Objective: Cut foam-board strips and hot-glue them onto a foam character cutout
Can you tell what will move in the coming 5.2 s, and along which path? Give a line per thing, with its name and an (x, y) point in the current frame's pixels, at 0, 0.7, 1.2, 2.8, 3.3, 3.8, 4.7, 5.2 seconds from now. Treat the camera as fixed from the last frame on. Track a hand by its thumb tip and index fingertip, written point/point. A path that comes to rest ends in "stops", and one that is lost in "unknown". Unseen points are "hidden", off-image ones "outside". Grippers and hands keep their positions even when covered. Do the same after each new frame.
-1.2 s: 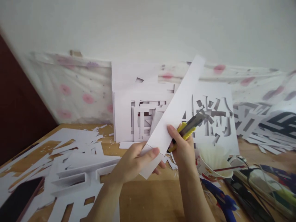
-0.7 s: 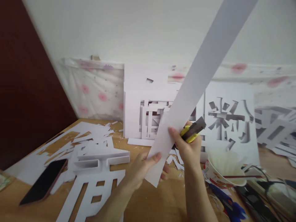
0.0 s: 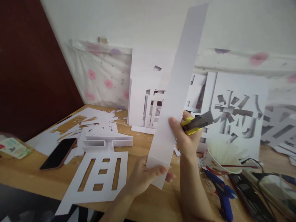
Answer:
long white foam-board strip: (179, 93) (192, 85) (136, 114) (133, 124) stops
yellow utility knife: (197, 123) (209, 129) (154, 120) (175, 162) stops
small white foam-board square: hidden (157, 170) (124, 186) (119, 150) (122, 145) (133, 150) (105, 154) (93, 155)
left hand: (168, 165)/(169, 169) (159, 160)/(165, 163) (133, 174)/(137, 179) (117, 151)/(117, 150) (123, 145)/(125, 144) (131, 150)/(130, 145) (113, 145)/(118, 150) (101, 141)/(107, 151)
right hand: (171, 118)/(170, 116) (181, 116)/(180, 113) (154, 121)/(153, 123) unknown

